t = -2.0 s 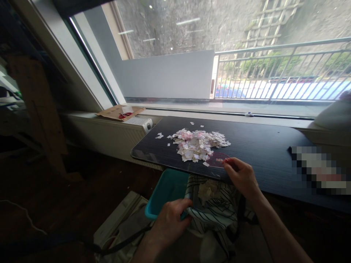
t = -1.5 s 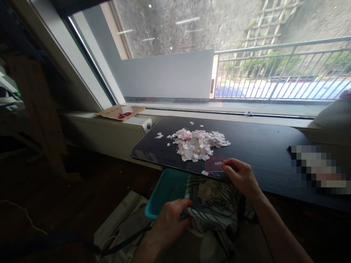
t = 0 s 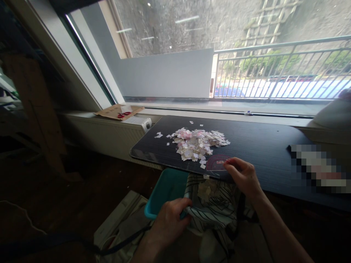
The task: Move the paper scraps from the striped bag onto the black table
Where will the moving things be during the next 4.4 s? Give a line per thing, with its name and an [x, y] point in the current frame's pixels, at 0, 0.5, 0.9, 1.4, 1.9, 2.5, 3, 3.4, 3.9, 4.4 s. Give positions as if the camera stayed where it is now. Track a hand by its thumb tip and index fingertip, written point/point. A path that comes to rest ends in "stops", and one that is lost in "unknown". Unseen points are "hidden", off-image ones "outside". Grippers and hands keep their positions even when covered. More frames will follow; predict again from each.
pink transparent protractor: [218, 163] [215, 158] [216, 160] [214, 164] [216, 160] [218, 163] [217, 155] [217, 160] [216, 165] [217, 159]
right hand: [225, 164]/[224, 167] [221, 163]/[219, 163] [223, 162]/[221, 164] [221, 165]/[220, 168] [224, 163]/[222, 165] [225, 164]/[223, 167] [224, 160]/[222, 160] [223, 162]/[222, 165] [224, 166]/[222, 169] [223, 162]/[222, 164]

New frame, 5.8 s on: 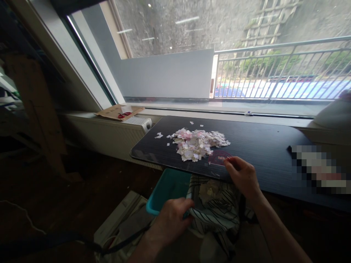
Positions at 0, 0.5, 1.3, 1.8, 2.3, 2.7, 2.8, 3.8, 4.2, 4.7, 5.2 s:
pink transparent protractor: [219, 159] [213, 165] [213, 159] [222, 174] [200, 146] [217, 152] [214, 155] [221, 165] [217, 158] [214, 161] [219, 164]
teal plastic basin: [186, 197] [205, 198] [202, 199] [186, 198] [188, 198] stops
striped cloth bag: [214, 203] [236, 217] [232, 215] [214, 205] stops
left hand: [188, 216]/[195, 211] [209, 220]/[210, 213] [207, 221]/[208, 214] [187, 217]/[193, 213] [184, 220]/[194, 214] stops
right hand: [226, 162]/[225, 164] [220, 167]/[218, 168] [218, 162]/[217, 163] [230, 176]/[231, 183] [205, 148]/[204, 152] [221, 155]/[221, 157] [221, 158]/[220, 160] [228, 168]/[228, 173] [223, 162]/[221, 164] [221, 165]/[219, 167] [226, 166]/[224, 171]

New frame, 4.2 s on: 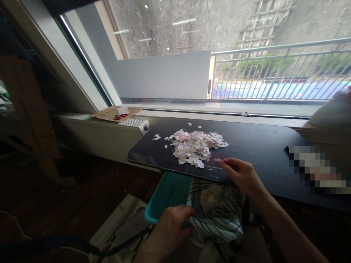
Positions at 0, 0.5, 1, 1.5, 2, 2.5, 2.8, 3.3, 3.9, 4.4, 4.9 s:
pink transparent protractor: [216, 160] [213, 164] [218, 166] [219, 170] [216, 160] [212, 165] [214, 164] [217, 161] [221, 164] [219, 161] [219, 161]
right hand: [222, 164]/[220, 167] [220, 167]/[218, 169] [225, 169]/[223, 173] [225, 173]/[225, 178] [222, 164]/[221, 166] [218, 167]/[217, 170] [221, 166]/[221, 170] [222, 165]/[220, 167] [226, 167]/[224, 170] [225, 166]/[223, 167] [224, 166]/[223, 167]

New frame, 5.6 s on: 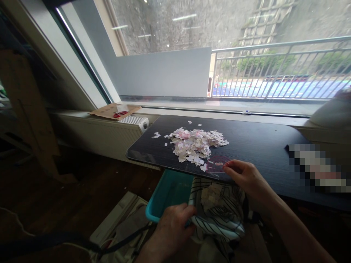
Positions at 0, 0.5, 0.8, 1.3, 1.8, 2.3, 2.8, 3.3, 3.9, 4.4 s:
pink transparent protractor: [218, 164] [220, 164] [221, 169] [227, 164] [220, 166] [217, 160] [220, 161] [223, 164] [217, 161] [215, 162]
right hand: [225, 167]/[224, 172] [225, 167]/[225, 172] [227, 172]/[228, 179] [234, 167]/[233, 171] [225, 168]/[224, 172] [225, 164]/[223, 167] [226, 164]/[225, 167] [229, 167]/[228, 171] [224, 164]/[222, 167] [221, 166]/[220, 169]

